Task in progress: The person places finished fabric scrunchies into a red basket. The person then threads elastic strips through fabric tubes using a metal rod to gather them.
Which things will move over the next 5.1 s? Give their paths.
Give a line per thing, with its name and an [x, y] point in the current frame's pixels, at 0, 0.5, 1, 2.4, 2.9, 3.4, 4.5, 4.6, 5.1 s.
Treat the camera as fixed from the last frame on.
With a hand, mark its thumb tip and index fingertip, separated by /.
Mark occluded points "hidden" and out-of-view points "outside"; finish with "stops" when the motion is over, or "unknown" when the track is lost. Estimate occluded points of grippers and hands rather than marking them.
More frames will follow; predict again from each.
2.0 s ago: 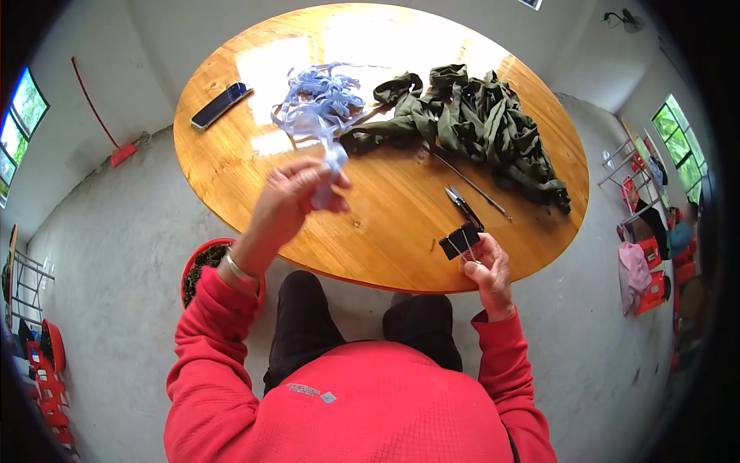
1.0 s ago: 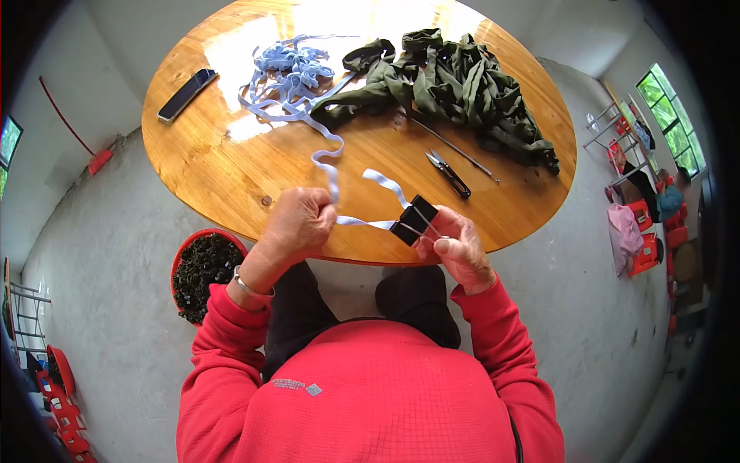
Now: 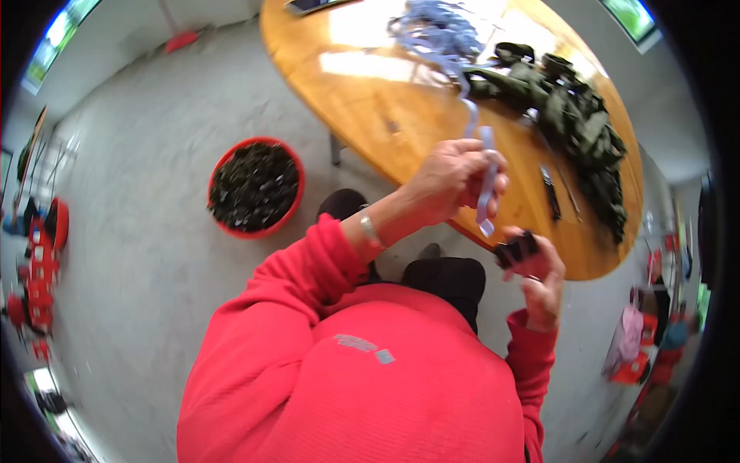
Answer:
black binder clip: [517, 250] [504, 253] [513, 261] [546, 244] [580, 235] [589, 235] stops
light blue elastic strip: [474, 145] [467, 160] [497, 174] [533, 181] [530, 166] [529, 211] [555, 270] [553, 274] [560, 258]
left hand: [505, 158]/[513, 177] [475, 210]/[466, 216] [507, 247]/[498, 250] [518, 251]/[526, 238] [539, 231]/[535, 233] [529, 220]/[522, 213] [563, 245]/[556, 242] [556, 243]/[550, 241] [565, 243]/[557, 239]
right hand: [533, 286]/[530, 240] [522, 270]/[514, 254] [531, 278]/[524, 264] [569, 259]/[559, 242] [593, 246]/[611, 238] [564, 234]/[566, 226] [570, 238]/[554, 226] [565, 243]/[552, 238] [569, 249]/[567, 242]

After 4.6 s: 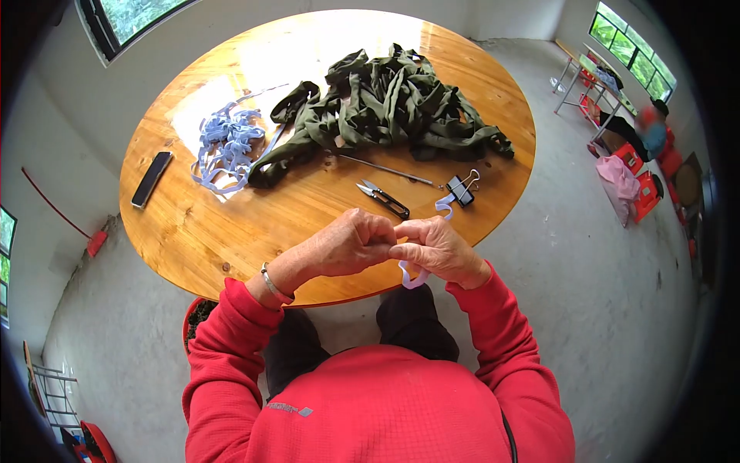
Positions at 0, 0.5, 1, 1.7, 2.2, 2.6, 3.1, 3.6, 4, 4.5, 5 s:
light blue elastic strip: [410, 278] [411, 258] [422, 254] [406, 264] [364, 270] [345, 347] [340, 346] [354, 330] [357, 329] [359, 329] [353, 345]
thin metal threading rod: [391, 170] [391, 170] [391, 170] [302, 204] [293, 327] [307, 344] [296, 336] [296, 339] [301, 339] [316, 327] [317, 341]
left hand: [394, 252]/[390, 254] [406, 242]/[399, 244] [420, 183]/[422, 178] [337, 152]/[346, 144] [296, 299]/[312, 273] [316, 313]/[334, 305] [303, 310]/[322, 301] [300, 304]/[318, 307] [310, 308]/[326, 310] [320, 310]/[333, 316] [318, 335]/[326, 346]
right hand: [392, 251]/[386, 251] [410, 246]/[409, 237] [450, 233]/[443, 236] [436, 232]/[427, 233] [357, 301]/[354, 303] [341, 329]/[329, 294] [322, 319]/[314, 315] [326, 302]/[331, 311] [332, 301]/[339, 311] [330, 306]/[329, 283] [323, 330]/[316, 324]

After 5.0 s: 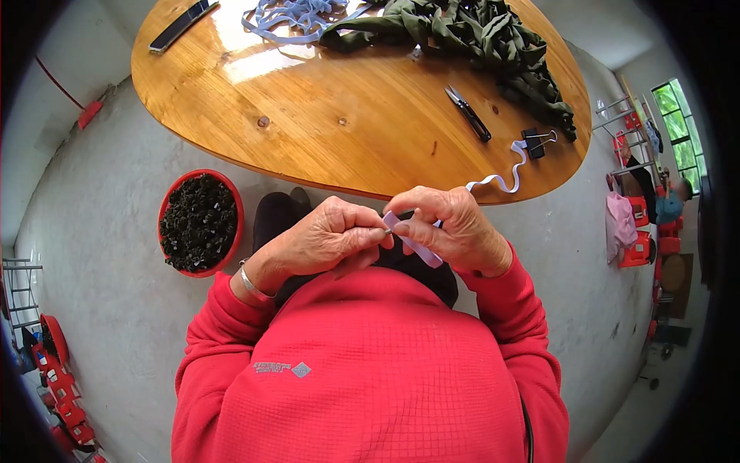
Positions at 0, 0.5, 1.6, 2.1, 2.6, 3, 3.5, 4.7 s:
light blue elastic strip: [429, 255] [410, 263] [504, 219] [489, 210] [472, 216] [502, 198] [535, 179] [475, 206]
thin metal threading rod: [372, 240] [378, 243] [387, 227] [391, 239] [373, 288] [381, 242] [342, 187] [494, 38]
olive green fabric tube: [361, 31] [361, 31] [361, 31] [361, 31] [361, 31] [361, 31] [361, 31] [385, 76]
left hand: [385, 232]/[386, 248] [390, 241]/[393, 253] [393, 231]/[391, 241] [395, 239]/[397, 251] [364, 296]/[376, 287] [372, 251]/[386, 239] [376, 200]/[373, 192] [301, 59]/[312, 62]
right hand: [398, 226]/[390, 216] [406, 217]/[406, 224] [405, 234]/[401, 234] [406, 243]/[405, 245] [411, 281]/[414, 282] [414, 238]/[414, 238] [444, 200]/[449, 166] [477, 73]/[471, 74]

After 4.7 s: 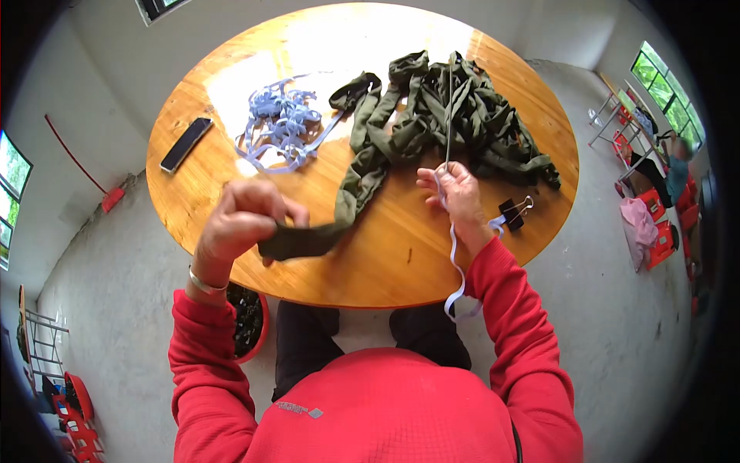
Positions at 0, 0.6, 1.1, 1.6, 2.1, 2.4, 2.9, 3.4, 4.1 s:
light blue elastic strip: [454, 295] [440, 294] [454, 277] [471, 269] [457, 259] [450, 264] [442, 264] [420, 285] [429, 303]
thin metal threading rod: [449, 125] [408, 149] [397, 111] [428, 98] [413, 104] [394, 108] [387, 120] [374, 151] [375, 178]
olive green fabric tube: [343, 214] [336, 227] [348, 236] [326, 225] [324, 236] [373, 202] [364, 211] [397, 218] [411, 242]
left hand: [268, 227]/[276, 228] [356, 186]/[345, 192] [369, 203]/[359, 204] [213, 167]/[229, 154] [228, 154]/[243, 148] [359, 201]/[362, 185] [358, 183]/[370, 182] [382, 211]/[391, 223] [403, 218]/[405, 234]
right hand: [439, 167]/[434, 170] [417, 180]/[413, 188] [407, 142]/[400, 147] [432, 128]/[426, 131] [423, 130]/[418, 136] [410, 138]/[406, 148] [416, 157]/[411, 170] [405, 211]/[404, 215] [417, 236]/[418, 237]

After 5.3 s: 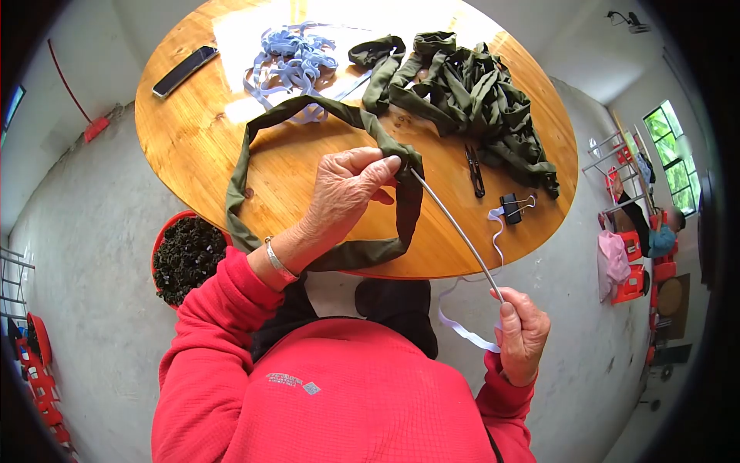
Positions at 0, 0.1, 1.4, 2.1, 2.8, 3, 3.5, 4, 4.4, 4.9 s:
light blue elastic strip: [446, 315] [449, 315] [458, 314] [485, 342] [480, 374] [455, 371] [500, 305] [485, 300] [491, 287] [451, 326]
thin metal threading rod: [459, 231] [459, 232] [469, 179] [468, 244] [416, 303] [394, 303] [328, 322] [323, 296] [304, 292] [282, 336]
olive green fabric tube: [405, 185] [405, 185] [466, 176] [460, 238] [451, 322] [431, 322] [378, 340] [362, 315] [356, 307] [348, 345]
left hand: [393, 162]/[404, 160] [392, 163]/[404, 159] [346, 145]/[355, 124] [414, 191]/[422, 177] [398, 313]/[394, 304] [402, 318]/[410, 312] [315, 327]/[315, 339] [272, 286]/[271, 286] [323, 298]/[314, 296] [281, 353]/[269, 338]
right hand: [504, 304]/[497, 294] [503, 305]/[497, 295] [520, 255]/[505, 253] [533, 299]/[525, 288] [478, 343]/[474, 311] [443, 330]/[431, 319] [424, 356]/[425, 356] [454, 336]/[443, 342] [402, 313]/[402, 296] [462, 357]/[463, 352]

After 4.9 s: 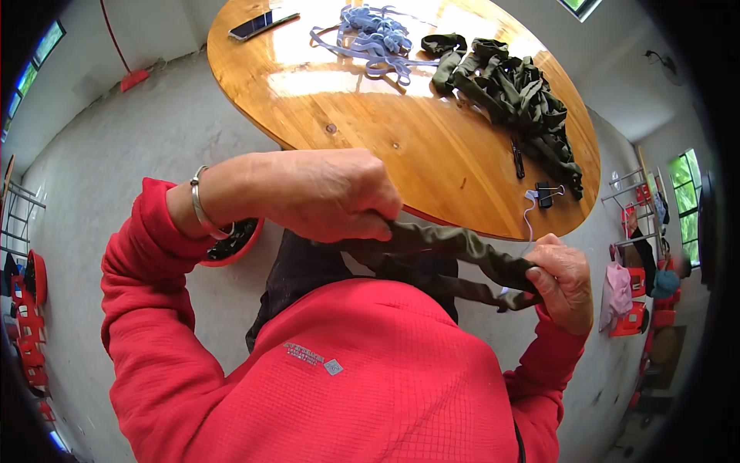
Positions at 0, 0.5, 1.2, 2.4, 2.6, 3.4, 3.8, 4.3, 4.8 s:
light blue elastic strip: [528, 222] [532, 226] [543, 221] [515, 218] [518, 218] [510, 216] [512, 219] [524, 211] [517, 217]
thin metal threading rod: [376, 231] [399, 221] [362, 211] [399, 238] [399, 233] [380, 212] [389, 235] [402, 221] [375, 214]
olive green fabric tube: [439, 243] [440, 237] [415, 227] [437, 260] [432, 257] [431, 229] [432, 259] [446, 235] [432, 233]
left hand: [380, 242]/[368, 228] [413, 236]/[406, 225] [358, 217]/[341, 208] [413, 252]/[418, 242] [416, 246]/[412, 238] [390, 220]/[392, 212] [405, 238]/[401, 228] [430, 231]/[423, 222] [373, 217]/[368, 211]
right hand: [524, 272]/[524, 268] [448, 244]/[454, 250] [488, 241]/[497, 227] [456, 257]/[458, 253] [448, 252]/[453, 249] [467, 249]/[478, 206] [456, 273]/[459, 261] [451, 249]/[454, 232] [517, 256]/[516, 251]

